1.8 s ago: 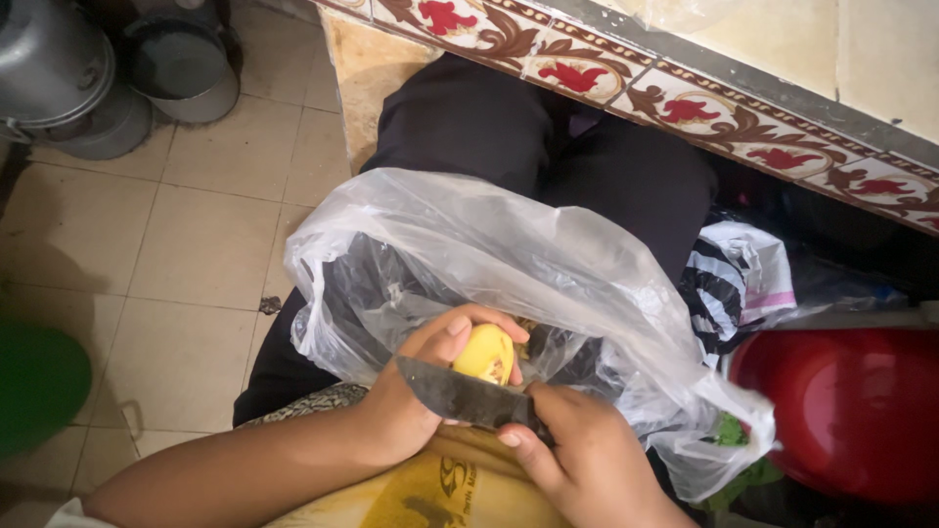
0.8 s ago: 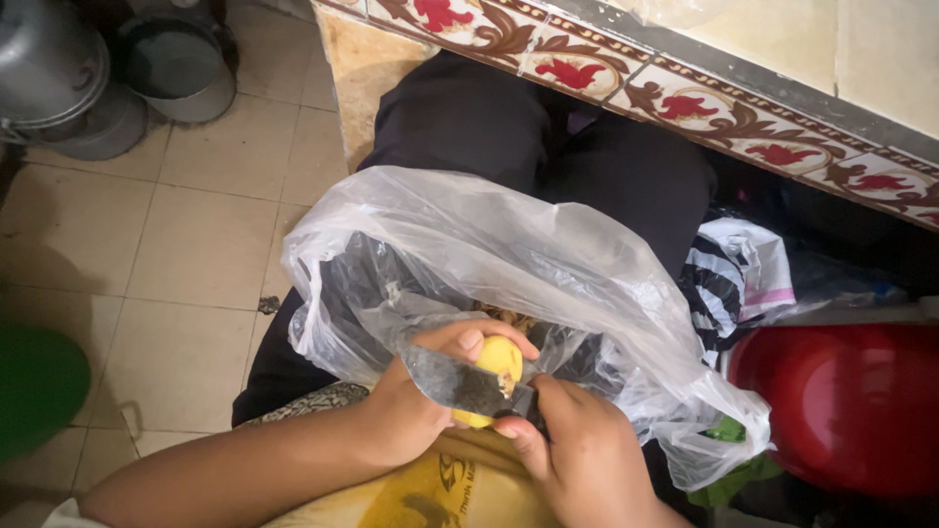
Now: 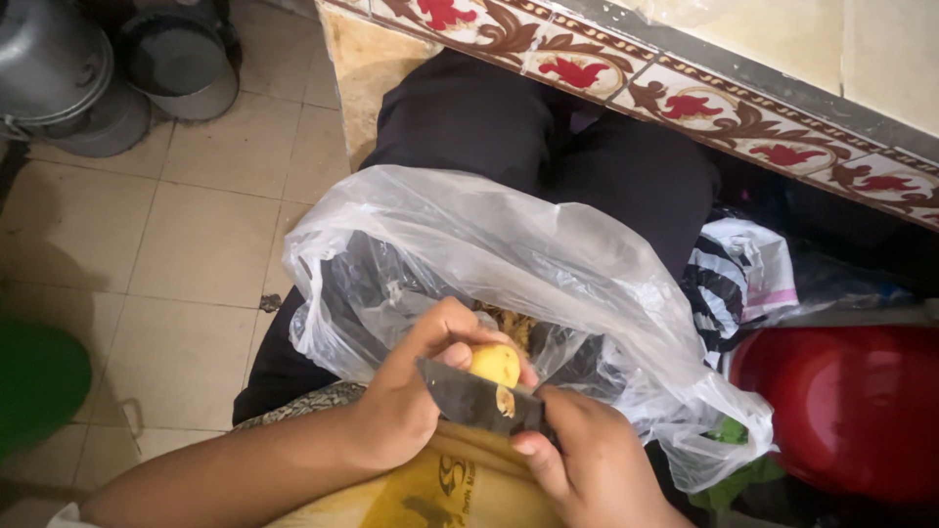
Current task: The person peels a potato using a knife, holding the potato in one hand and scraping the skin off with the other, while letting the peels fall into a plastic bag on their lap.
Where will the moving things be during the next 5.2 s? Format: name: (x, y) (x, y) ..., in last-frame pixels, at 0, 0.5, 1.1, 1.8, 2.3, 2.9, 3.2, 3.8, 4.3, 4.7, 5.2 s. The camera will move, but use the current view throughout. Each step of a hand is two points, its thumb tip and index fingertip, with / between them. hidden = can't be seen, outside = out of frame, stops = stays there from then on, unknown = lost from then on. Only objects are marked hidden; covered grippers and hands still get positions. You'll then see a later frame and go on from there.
yellow potato: (491, 368) (506, 418) (475, 354) (467, 360) (454, 336) (464, 346) (467, 345) (482, 360) (470, 357) (480, 362) (487, 372)
dark-handled kitchen knife: (491, 406) (535, 364) (531, 327) (534, 320) (509, 365) (470, 403) (466, 401) (455, 409) (463, 418) (449, 413) (445, 414)
left hand: (462, 351)/(492, 350) (497, 387)/(520, 384) (479, 329)/(501, 321) (453, 310)/(499, 318) (426, 295)/(486, 325) (440, 303)/(489, 314) (431, 299)/(488, 306) (471, 320)/(504, 325) (460, 314)/(498, 319) (470, 325)/(501, 322) (474, 339)/(508, 337)
right hand: (514, 448)/(533, 416) (545, 406)/(562, 389) (560, 385)/(572, 327) (561, 391)/(562, 338) (545, 408)/(579, 359) (501, 435)/(546, 401) (497, 432)/(546, 411) (484, 442)/(542, 431) (494, 451)/(547, 432) (480, 448)/(540, 435) (477, 448)/(535, 440)

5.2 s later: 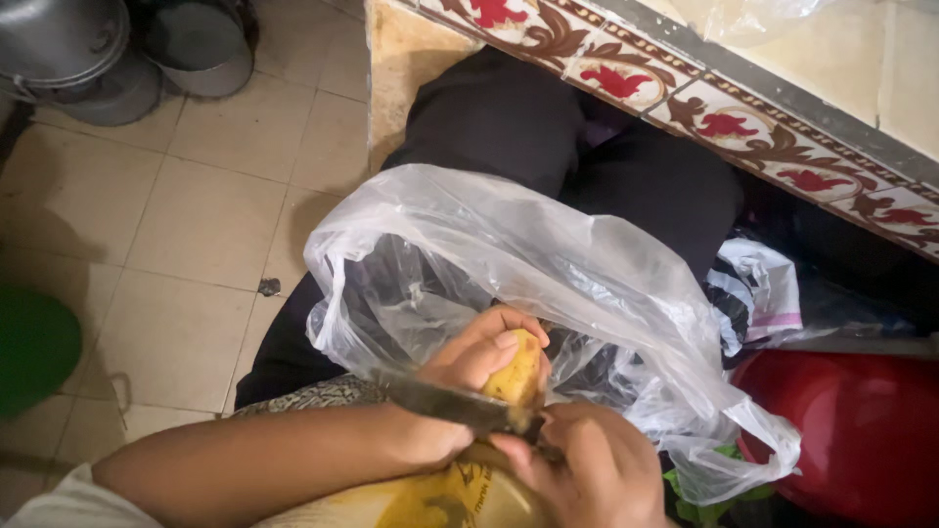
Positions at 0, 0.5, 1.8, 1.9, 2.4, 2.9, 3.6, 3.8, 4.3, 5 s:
yellow potato: (514, 370) (502, 362) (513, 359) (508, 363) (516, 365) (509, 367) (510, 381) (499, 412) (513, 384) (513, 387)
dark-handled kitchen knife: (467, 409) (469, 420) (487, 398) (477, 416) (470, 402) (471, 410) (478, 414) (500, 396) (486, 419) (490, 401)
left hand: (503, 336)/(535, 336) (498, 324)/(528, 327) (507, 340)/(543, 344) (506, 334)/(541, 338) (515, 341)/(548, 345) (500, 327)/(543, 352) (502, 347)/(537, 378) (510, 367)/(545, 389) (505, 350)/(551, 372) (513, 352)/(545, 359)
right hand: (497, 445)/(558, 441) (501, 452)/(558, 443) (523, 437)/(574, 420) (516, 447)/(570, 430) (508, 444)/(564, 432) (508, 451)/(563, 434) (518, 455)/(566, 432) (532, 440)/(579, 426) (526, 459)/(568, 440) (531, 442)/(574, 425)

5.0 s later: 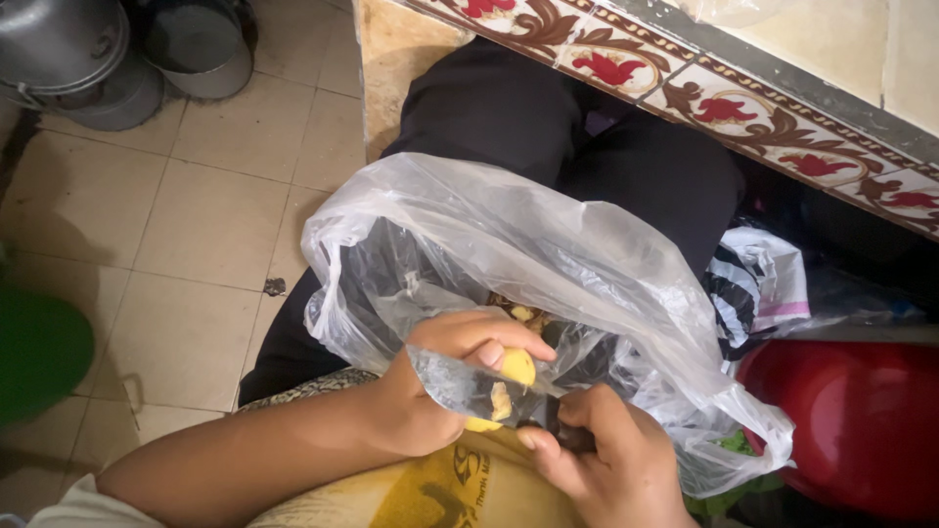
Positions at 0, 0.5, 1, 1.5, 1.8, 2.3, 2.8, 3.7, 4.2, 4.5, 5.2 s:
yellow potato: (505, 381) (492, 382) (488, 336) (496, 335) (497, 341) (503, 346) (481, 339) (508, 367) (503, 359) (500, 376) (501, 379)
dark-handled kitchen knife: (487, 397) (544, 365) (558, 347) (469, 389) (464, 388) (457, 386) (469, 401) (573, 373) (565, 343) (529, 348) (523, 351)
left hand: (503, 346)/(538, 354) (492, 332)/(528, 340) (474, 316)/(510, 291) (476, 308)/(522, 296) (467, 298)/(524, 303) (471, 308)/(529, 312) (447, 302)/(503, 300) (494, 322)/(534, 338) (487, 315)/(530, 328) (488, 323)/(534, 333) (491, 325)/(534, 339)
right hand: (529, 438)/(571, 420) (562, 401)/(606, 390) (574, 398)/(596, 330) (513, 431)/(534, 406) (508, 428)/(529, 406) (502, 428)/(521, 405) (517, 436)/(541, 427) (539, 409)/(560, 373) (578, 398)/(607, 358) (554, 399)/(561, 386) (550, 400)/(554, 396)

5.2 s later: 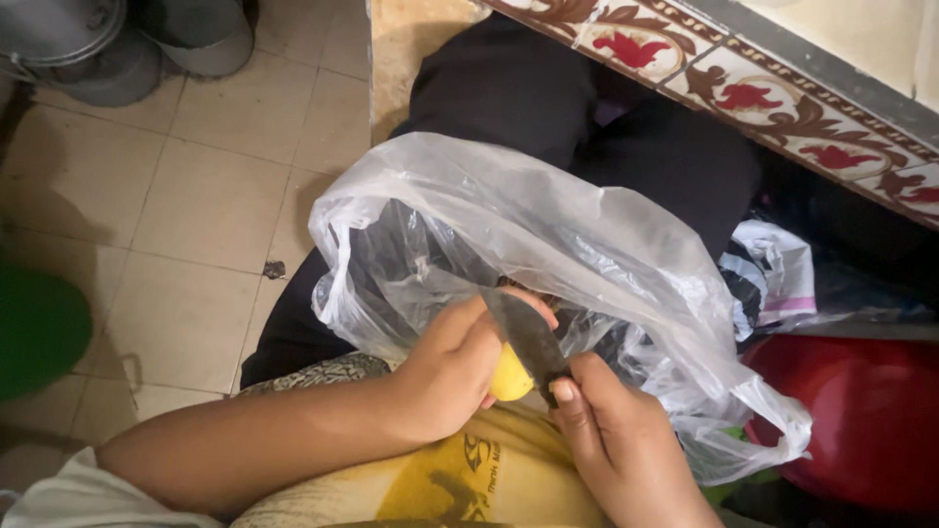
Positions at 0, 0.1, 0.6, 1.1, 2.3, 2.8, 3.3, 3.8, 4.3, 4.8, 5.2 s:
yellow potato: (511, 370) (511, 372) (514, 370) (518, 360) (521, 335) (519, 333) (532, 373) (530, 391) (531, 400) (532, 384) (525, 385)
dark-handled kitchen knife: (531, 342) (530, 343) (520, 350) (507, 355) (628, 323) (588, 333) (570, 340) (550, 354) (547, 369) (536, 387) (544, 360)
left hand: (502, 315)/(544, 330) (504, 316)/(545, 331) (506, 313)/(542, 333) (509, 307)/(544, 334) (511, 301)/(551, 294) (527, 334)/(545, 300) (553, 425)/(562, 330) (550, 439)/(560, 374) (550, 448)/(575, 376) (546, 447)/(566, 361) (553, 437)/(555, 369)
right hand: (558, 391)/(561, 388) (556, 392)/(561, 392) (547, 398)/(561, 404) (542, 403)/(547, 396) (594, 374)/(614, 366) (598, 379)/(591, 385) (585, 390)/(589, 371) (578, 400)/(575, 375) (578, 414)/(570, 380) (571, 429)/(553, 394) (550, 428)/(562, 377)

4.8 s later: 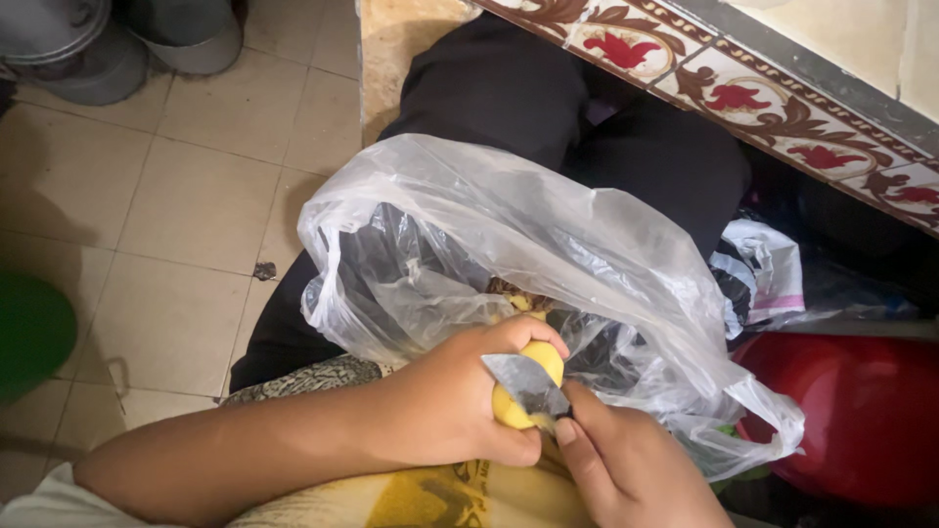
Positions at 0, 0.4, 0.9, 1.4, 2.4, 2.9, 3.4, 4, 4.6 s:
yellow potato: (525, 386) (518, 386) (520, 365) (529, 355) (516, 386) (520, 399) (522, 401) (527, 382) (519, 391)
dark-handled kitchen knife: (530, 387) (538, 360) (538, 375) (622, 324) (552, 355) (537, 374) (527, 380) (629, 342) (549, 372)
left hand: (539, 450)/(560, 362) (546, 440)/(548, 370) (539, 426)/(552, 342) (535, 410)/(562, 297) (541, 436)/(555, 368) (538, 452)/(561, 385) (536, 454)/(558, 384) (550, 447)/(568, 355) (545, 444)/(573, 381)
right hand: (565, 430)/(547, 394) (543, 429)/(556, 376) (558, 415)/(556, 413) (585, 384)/(613, 357) (574, 396)/(587, 370) (558, 416)/(553, 394) (558, 414)/(559, 397) (597, 387)/(632, 361) (559, 407)/(582, 384)

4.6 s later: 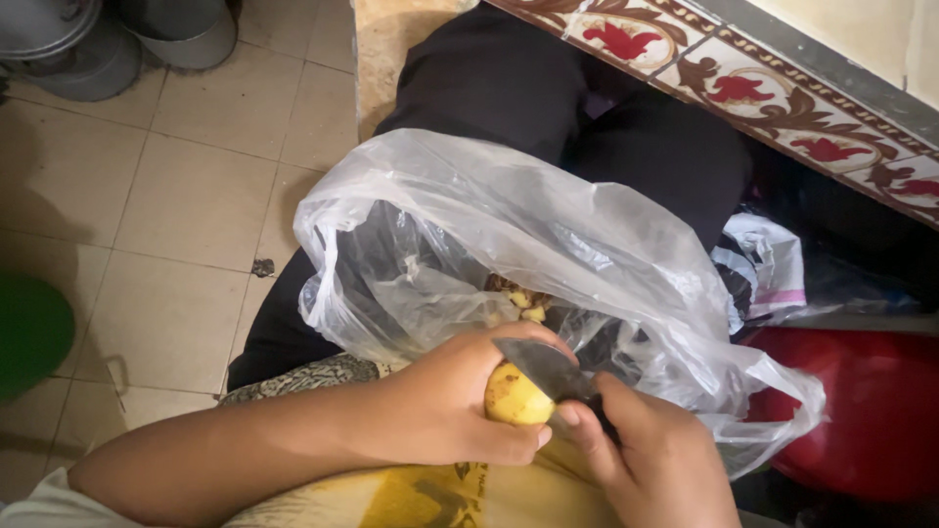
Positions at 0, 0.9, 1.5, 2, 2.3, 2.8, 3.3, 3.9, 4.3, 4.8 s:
yellow potato: (519, 392) (523, 400) (515, 355) (513, 352) (511, 352) (507, 338) (501, 326) (501, 345) (520, 372) (516, 373)
dark-handled kitchen knife: (550, 371) (542, 386) (526, 392) (527, 385) (523, 382) (517, 354) (525, 340) (595, 334) (591, 367) (548, 381)
left hand: (546, 445)/(575, 381) (539, 461)/(572, 387) (533, 422)/(552, 326) (533, 418)/(550, 322) (531, 412)/(548, 321) (534, 390)/(542, 310) (531, 366)/(534, 303) (532, 375)/(525, 323) (545, 427)/(556, 348) (537, 426)/(544, 342)
right hand: (561, 406)/(583, 383) (557, 428)/(555, 399) (577, 428)/(571, 375) (580, 425)/(576, 372) (576, 422)/(571, 367) (571, 394)/(566, 348) (574, 391)/(571, 344) (618, 367)/(622, 330) (555, 404)/(592, 360) (546, 400)/(566, 361)

